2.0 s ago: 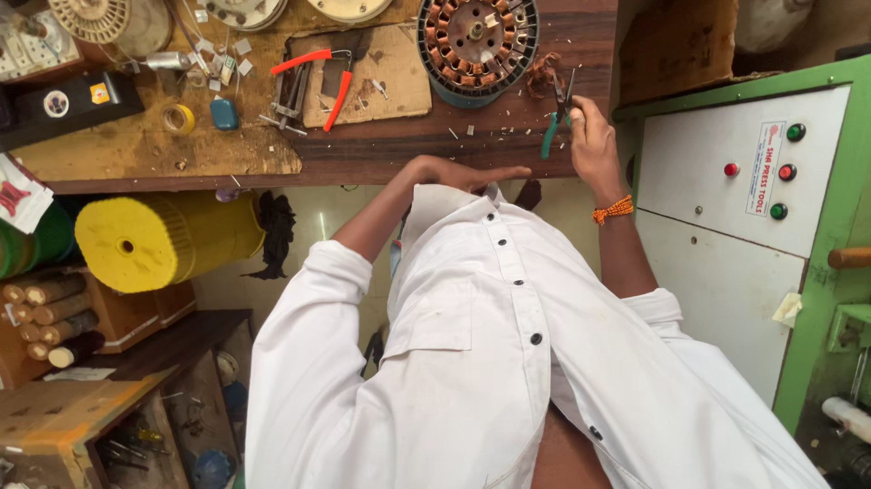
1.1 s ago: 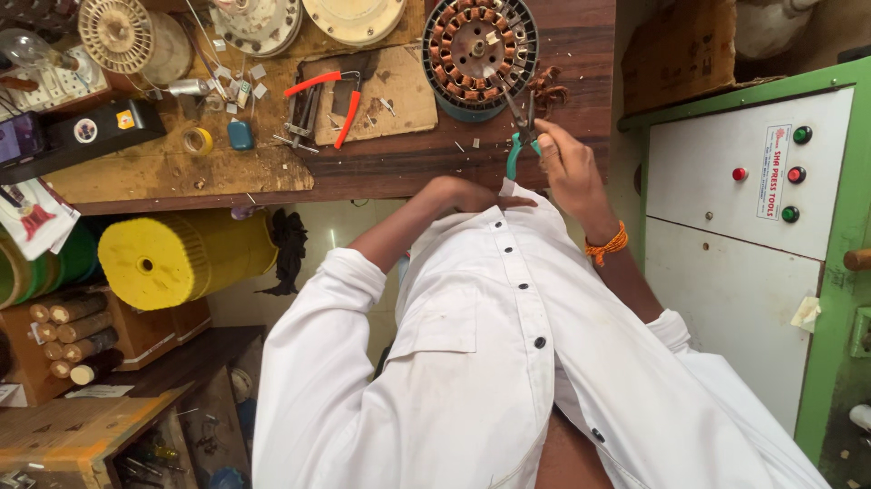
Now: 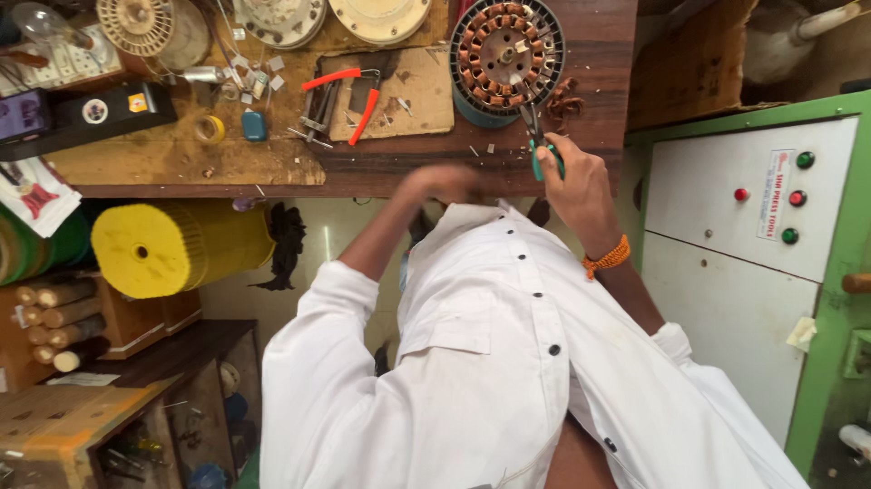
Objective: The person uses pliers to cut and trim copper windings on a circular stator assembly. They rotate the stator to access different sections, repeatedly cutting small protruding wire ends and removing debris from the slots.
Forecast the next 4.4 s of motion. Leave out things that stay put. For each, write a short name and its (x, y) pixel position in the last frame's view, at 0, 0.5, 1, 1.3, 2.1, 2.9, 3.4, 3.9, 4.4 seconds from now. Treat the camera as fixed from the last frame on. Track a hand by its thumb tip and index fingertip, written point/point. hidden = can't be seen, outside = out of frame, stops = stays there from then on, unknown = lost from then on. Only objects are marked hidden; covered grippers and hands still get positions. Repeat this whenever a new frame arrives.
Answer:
teal-handled pliers: (538, 139) (534, 134) (556, 146) (551, 133) (542, 156) (591, 154) (568, 143) (570, 147) (569, 153)
round stator with copper windings: (508, 56) (507, 55) (503, 72) (507, 71) (507, 72) (503, 67) (509, 72) stops
left hand: (478, 191)/(493, 185) (454, 31)/(462, 27) (449, 85)/(450, 76) (442, 81)/(451, 80) (467, 79)/(454, 58) (466, 78)/(449, 59) (472, 97)/(442, 88) (460, 73)/(437, 46) (474, 75)/(466, 43)
right hand: (540, 147)/(549, 133) (534, 149)/(545, 132) (556, 159)/(558, 137) (543, 142)/(553, 120) (534, 171)/(527, 169) (583, 167)/(563, 163) (567, 138)/(579, 123) (574, 163)/(581, 133) (567, 162)/(573, 130)

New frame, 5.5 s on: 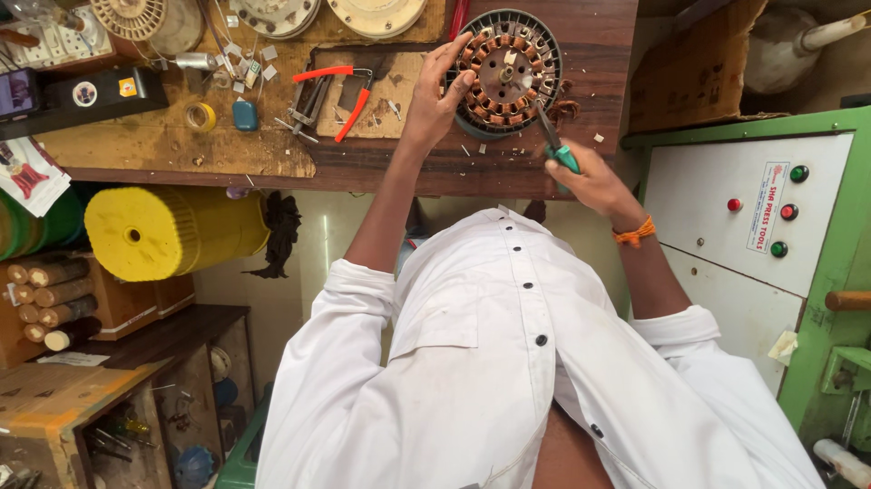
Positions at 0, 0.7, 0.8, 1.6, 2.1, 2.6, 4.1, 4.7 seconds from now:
teal-handled pliers: (557, 149) (548, 143) (549, 145) (555, 147) (590, 149) (584, 149) (529, 161) (531, 164)
left hand: (475, 74)/(466, 33) (480, 75)/(470, 34) (480, 76)/(471, 34) (473, 73)/(464, 31) (473, 64)/(443, 16) (454, 74)/(442, 48) (485, 79)/(468, 35) (486, 75)/(469, 33)
right hand: (543, 164)/(538, 158) (542, 154)/(553, 119) (540, 171)/(543, 127) (539, 150)/(542, 153) (577, 153)/(586, 161) (591, 165)/(601, 144) (535, 182)/(537, 139) (517, 175)/(514, 156)

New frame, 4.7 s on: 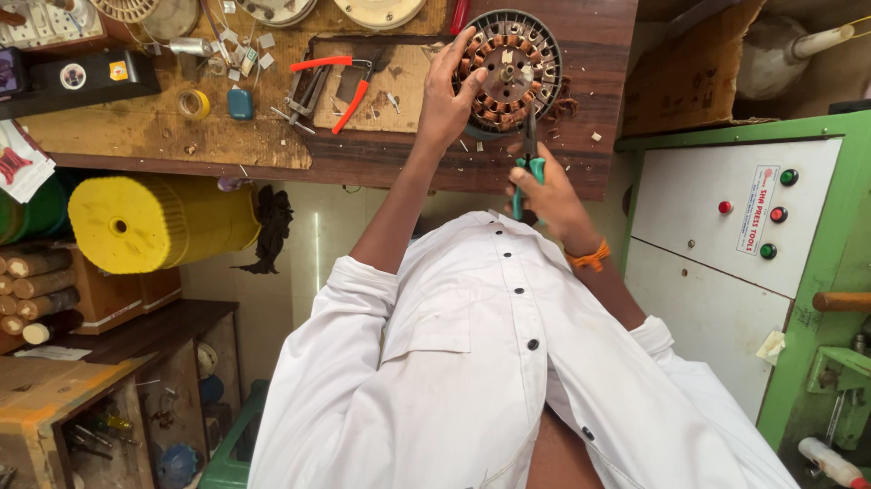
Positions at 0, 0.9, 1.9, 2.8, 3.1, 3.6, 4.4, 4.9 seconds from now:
teal-handled pliers: (528, 162) (585, 146) (546, 153) (550, 151) (543, 155) (543, 154) (571, 164) (568, 136)
left hand: (485, 72)/(469, 28) (475, 72)/(428, 30) (488, 56)/(472, 32) (494, 60)/(472, 35) (493, 60)/(472, 32) (494, 60)/(473, 33) (493, 50)/(481, 30) (480, 50)/(456, 21)
right hand: (514, 172)/(512, 154) (571, 144)/(585, 141) (549, 165)/(559, 143) (536, 152)/(549, 128) (523, 168)/(541, 128) (548, 155)/(515, 169) (552, 170)/(548, 173) (577, 130)/(581, 123)

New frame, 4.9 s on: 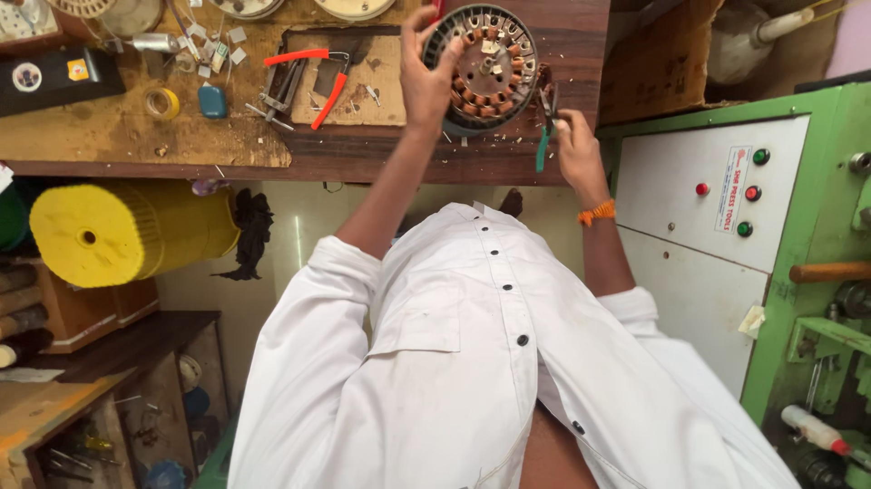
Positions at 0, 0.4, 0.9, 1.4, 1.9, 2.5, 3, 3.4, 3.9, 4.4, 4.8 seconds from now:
teal-handled pliers: (548, 125) (556, 144) (542, 150) (533, 148) (528, 148) (534, 148) (534, 153) (517, 146) (516, 150) (519, 148) (521, 131)
left hand: (458, 41)/(432, 12) (467, 42)/(447, 14) (474, 51)/(456, 25) (472, 47)/(458, 19) (476, 47)/(462, 19) (482, 46)/(466, 20) (483, 49)/(468, 22) (479, 46)/(464, 18) (479, 42)/(463, 15) stops
right hand: (557, 118)/(560, 111) (560, 159)/(568, 136) (545, 159)/(549, 134) (529, 159)/(537, 135) (525, 166)/(531, 110) (519, 164)/(520, 144) (543, 144)/(507, 156) (512, 155)/(512, 133) (514, 170)/(498, 150) (503, 163)/(498, 162) (524, 132)/(522, 119)

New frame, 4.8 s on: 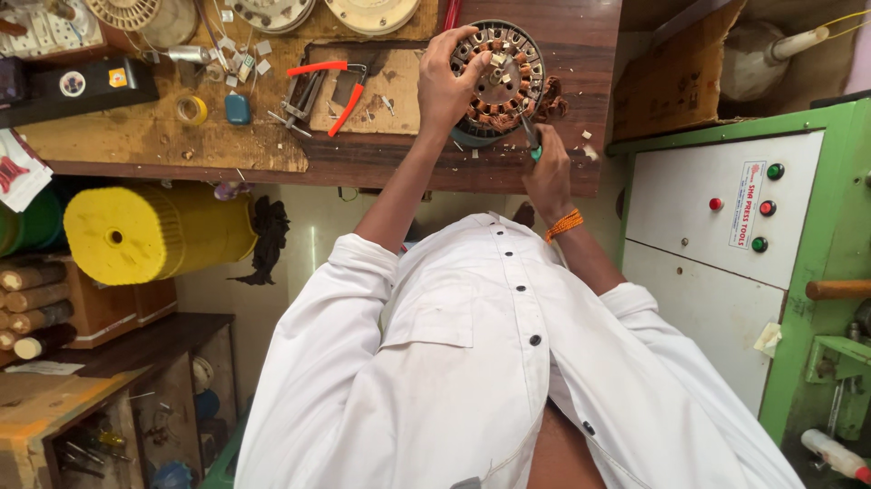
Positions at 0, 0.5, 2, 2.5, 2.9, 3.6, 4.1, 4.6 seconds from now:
teal-handled pliers: (532, 143) (565, 156) (537, 142) (539, 140) (538, 148) (526, 147) (551, 150) (551, 137)
left hand: (487, 55)/(473, 31) (481, 55)/(469, 34) (486, 51)/(467, 21) (488, 51)/(468, 25) (491, 50)/(472, 23) (487, 50)/(467, 22) (487, 52)/(468, 26) (461, 61)/(443, 38)
right hand: (535, 144)/(533, 131) (554, 148)/(557, 152) (528, 149)/(537, 111) (535, 156)/(532, 127) (529, 163)/(513, 147) (520, 156)/(513, 147) (525, 159)/(527, 148) (555, 129)/(565, 118)

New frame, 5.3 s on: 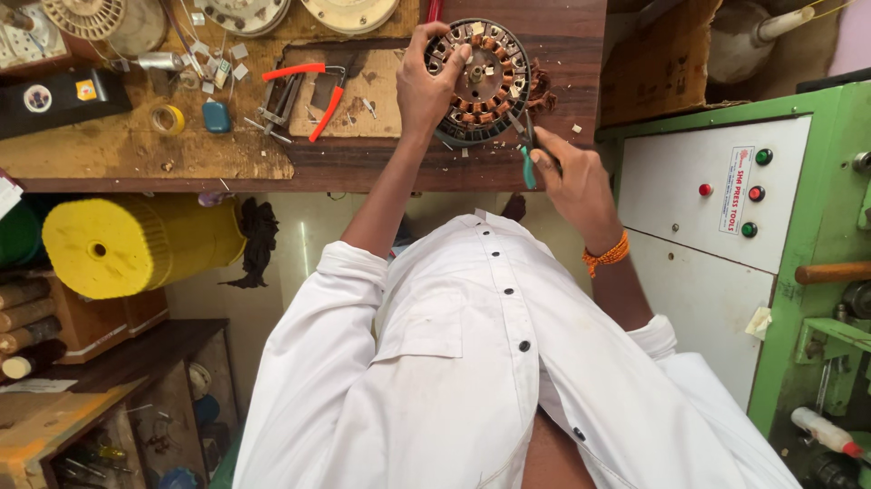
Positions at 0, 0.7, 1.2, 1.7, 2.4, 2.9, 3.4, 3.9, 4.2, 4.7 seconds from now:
teal-handled pliers: (528, 145) (513, 140) (518, 145) (513, 139) (513, 126) (554, 133) (555, 109) (546, 139) (533, 139) (522, 143)
left hand: (467, 50)/(449, 35) (459, 47)/(440, 18) (462, 48)/(441, 22) (462, 45)/(441, 18) (458, 42)/(437, 16) (460, 43)/(438, 16) (466, 39)/(441, 11) (452, 48)/(426, 29) (473, 44)/(449, 24) (474, 48)/(450, 24)
right hand: (530, 149)/(532, 124) (506, 171)/(500, 122) (515, 159)/(494, 155) (501, 160)/(499, 125) (504, 131)/(509, 122) (530, 137)/(532, 134) (547, 108)/(566, 117) (559, 149)/(563, 130) (534, 145)/(542, 123) (512, 165)/(518, 126)

